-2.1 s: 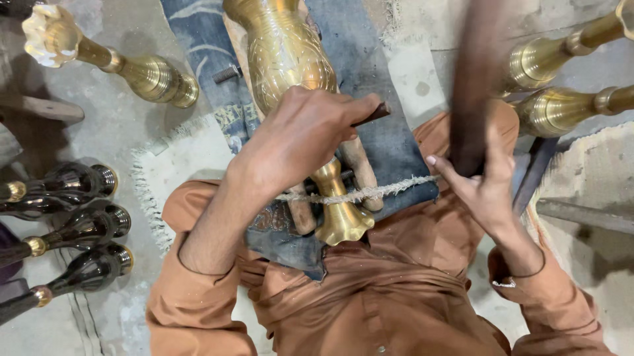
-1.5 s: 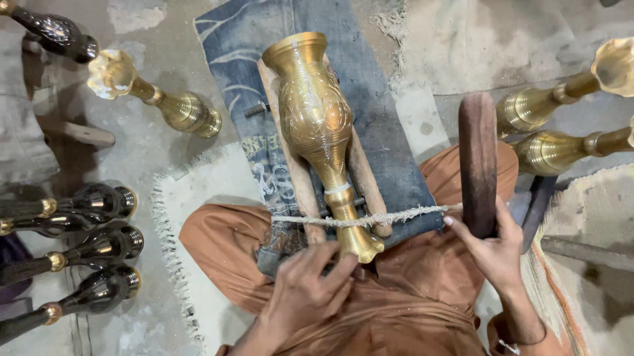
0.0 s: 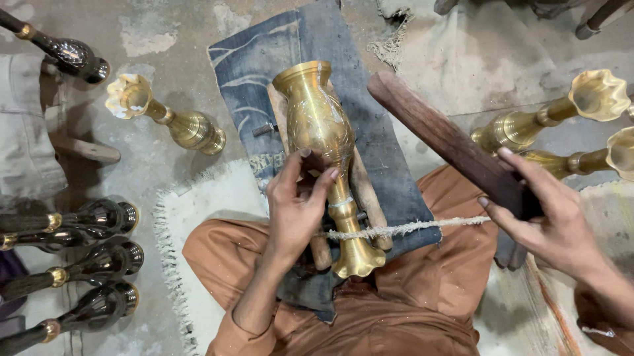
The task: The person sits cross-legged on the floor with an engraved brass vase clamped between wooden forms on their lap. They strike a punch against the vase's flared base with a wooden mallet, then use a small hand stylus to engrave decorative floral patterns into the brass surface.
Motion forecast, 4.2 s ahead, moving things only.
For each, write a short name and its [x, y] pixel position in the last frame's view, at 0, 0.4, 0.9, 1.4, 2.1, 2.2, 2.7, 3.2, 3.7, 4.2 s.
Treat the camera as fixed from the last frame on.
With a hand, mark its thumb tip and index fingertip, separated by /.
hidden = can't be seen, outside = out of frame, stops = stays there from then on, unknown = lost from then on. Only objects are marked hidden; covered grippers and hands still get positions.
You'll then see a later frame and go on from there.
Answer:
dark wooden mallet stick: [453, 143] [432, 155] [410, 155] [405, 146] [392, 104] [422, 135] [417, 157] [386, 126] [414, 151] [376, 121]
small metal punch: [312, 161] [322, 186] [322, 184] [326, 182] [325, 173] [324, 172] [331, 176] [337, 181] [338, 187] [337, 178]
left hand: [332, 169]/[321, 158] [339, 191]/[325, 173] [339, 188]/[328, 180] [344, 183]/[333, 171] [338, 180]/[324, 165] [339, 179]/[327, 173] [347, 184]/[340, 174] [350, 185]/[339, 178] [352, 185]/[344, 177] [353, 183]/[335, 169]
right hand: [491, 208]/[505, 151] [505, 200]/[498, 154] [509, 164]/[482, 127] [504, 168]/[467, 114] [511, 148]/[481, 89] [512, 143]/[466, 105] [514, 157]/[476, 120] [506, 151]/[476, 114] [498, 153]/[458, 115] [503, 144]/[467, 103]

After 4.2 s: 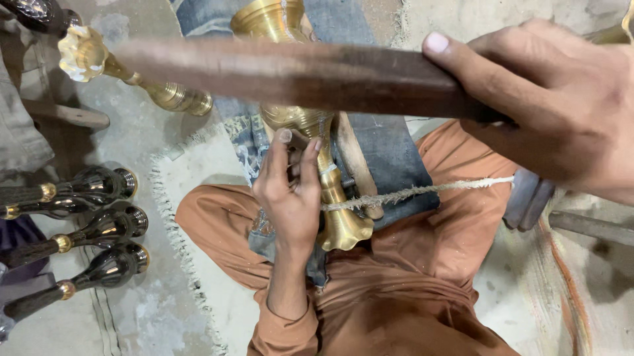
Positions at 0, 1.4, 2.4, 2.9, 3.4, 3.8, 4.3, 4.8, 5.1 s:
dark wooden mallet stick: [317, 76] [340, 73] [439, 71] [370, 85] [434, 57] [449, 59] [400, 101] [469, 70] [428, 86]
small metal punch: [294, 139] [292, 141] [275, 115] [279, 125] [292, 124] [290, 125] [293, 131] [293, 137] [295, 137]
left hand: [312, 144]/[293, 130] [308, 143]/[292, 132] [286, 132]/[274, 96] [285, 139]/[280, 112] [295, 143]/[291, 114] [296, 144]/[294, 111] [294, 149]/[296, 120] [295, 153]/[296, 130] [298, 155]/[301, 128]
right hand: [462, 103]/[412, 54] [539, 113]/[465, 53] [500, 131]/[508, 71] [450, 120]/[434, 65] [469, 132]/[460, 75] [478, 142]/[463, 84] [484, 146]/[484, 86] [483, 147]/[468, 95] [488, 147]/[487, 91]

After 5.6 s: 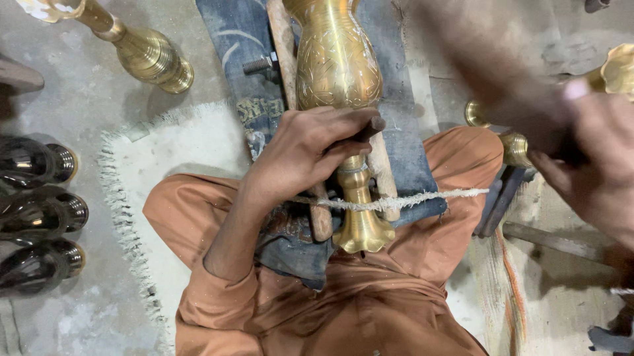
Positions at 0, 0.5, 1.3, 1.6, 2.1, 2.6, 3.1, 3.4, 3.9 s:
dark wooden mallet stick: [495, 71] [441, 113] [435, 132] [460, 98] [435, 94] [441, 110] [605, 83] [438, 120] [434, 74]
small metal punch: [368, 129] [365, 131] [361, 141] [360, 145] [367, 124] [378, 135] [381, 132] [382, 139] [359, 132]
left hand: [368, 148]/[375, 116] [362, 151]/[373, 121] [354, 157]/[359, 132] [358, 157]/[362, 139] [373, 145]/[369, 98] [380, 150]/[382, 118] [382, 149]/[388, 113] [383, 154]/[391, 123] [373, 145]/[361, 113]
right hand: [536, 152]/[577, 89] [518, 147]/[546, 83] [559, 146]/[554, 109] [520, 153]/[527, 96] [515, 139]/[512, 84] [532, 136]/[546, 73] [542, 138]/[572, 94] [525, 152]/[555, 92] [535, 116]/[518, 70]

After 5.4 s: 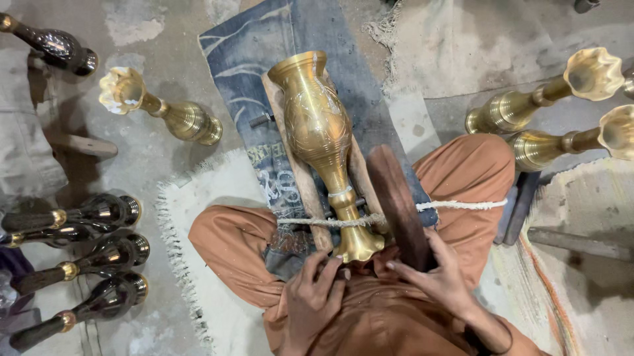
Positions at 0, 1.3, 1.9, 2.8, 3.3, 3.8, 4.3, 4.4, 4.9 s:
dark wooden mallet stick: [398, 208] [401, 152] [429, 105] [390, 86] [344, 104] [442, 65] [381, 123] [447, 104] [359, 93]
small metal punch: [343, 274] hidden [287, 117] [317, 119] [302, 124] [288, 129] [333, 125] [342, 124] [292, 122]
engraved brass vase: [323, 146] [306, 106] [279, 94] stops
left hand: [339, 274]/[335, 256] [317, 236]/[329, 209] [303, 125]/[289, 99] [319, 130]/[315, 112] [308, 130]/[295, 120] [305, 129]/[287, 119] [324, 131]/[331, 109] [327, 130]/[344, 112] [311, 129]/[290, 103]
right hand: [395, 264]/[408, 232] [398, 211]/[403, 186] [418, 177]/[432, 153] [454, 119]/[441, 82] [448, 97]/[399, 66] [426, 88]/[417, 51] [440, 143]/[452, 96] [443, 160]/[452, 118] [430, 119]/[408, 72]

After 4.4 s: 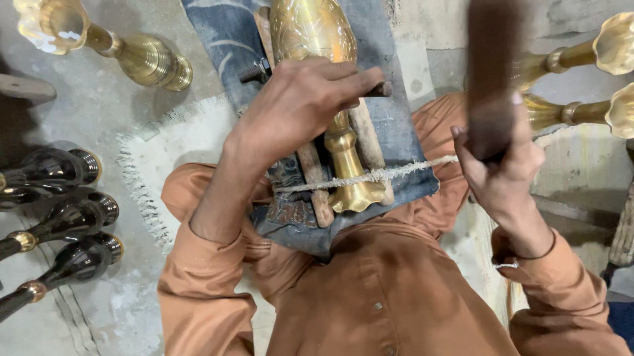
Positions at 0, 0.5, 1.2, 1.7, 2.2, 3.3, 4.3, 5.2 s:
dark wooden mallet stick: [492, 69] [390, 45] [368, 40] [313, 88] [382, 82] [403, 51] [398, 56] [498, 56]
small metal punch: [374, 90] [310, 82] [310, 83] hidden hidden [315, 104] [349, 80] [387, 72]
left hand: [353, 95]/[379, 76] [332, 92]/[311, 58] [332, 91]/[315, 72] [320, 104]/[310, 101] [320, 113]/[314, 110] [337, 95]/[315, 83] [352, 86]/[348, 70] [371, 95]/[383, 68]
right hand: [469, 133]/[502, 91] [470, 87]/[466, 26] [495, 62]/[481, 13] [444, 65]/[434, 11] [450, 51]/[447, 13] [506, 84]/[492, 28] [504, 90]/[497, 31] [461, 110]/[519, 63]

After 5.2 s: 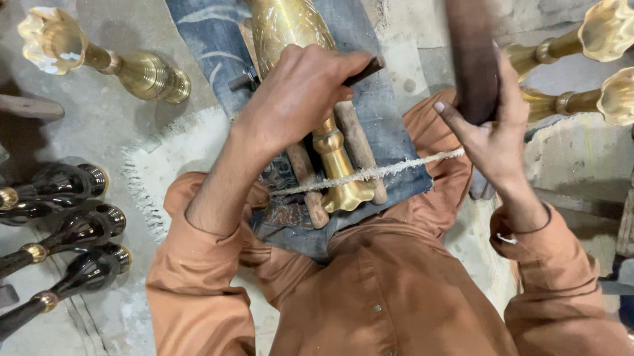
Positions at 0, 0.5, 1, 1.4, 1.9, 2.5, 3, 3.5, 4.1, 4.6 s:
dark wooden mallet stick: [474, 49] [440, 55] [367, 40] [426, 33] [368, 69] [381, 91] [422, 90] [485, 37] [321, 65] [344, 14]
small metal punch: [364, 71] [341, 65] [312, 79] [310, 81] [312, 90] [317, 89] [322, 88] [317, 90] [291, 91] [271, 92]
left hand: [351, 95]/[359, 68] [345, 88]/[350, 48] [317, 96]/[313, 60] [318, 95]/[312, 66] [318, 98]/[320, 71] [322, 106]/[328, 89] [319, 102]/[327, 73] [313, 107]/[319, 73] [296, 96]/[288, 82] [293, 99]/[280, 81]
right hand: [443, 105]/[493, 55] [437, 119]/[468, 69] [420, 88]/[421, 34] [467, 78]/[479, 5] [451, 88]/[455, 42] [446, 115]/[448, 85] [441, 130]/[466, 94] [468, 88]/[497, 43] [442, 49]/outside [417, 41]/[419, 1]

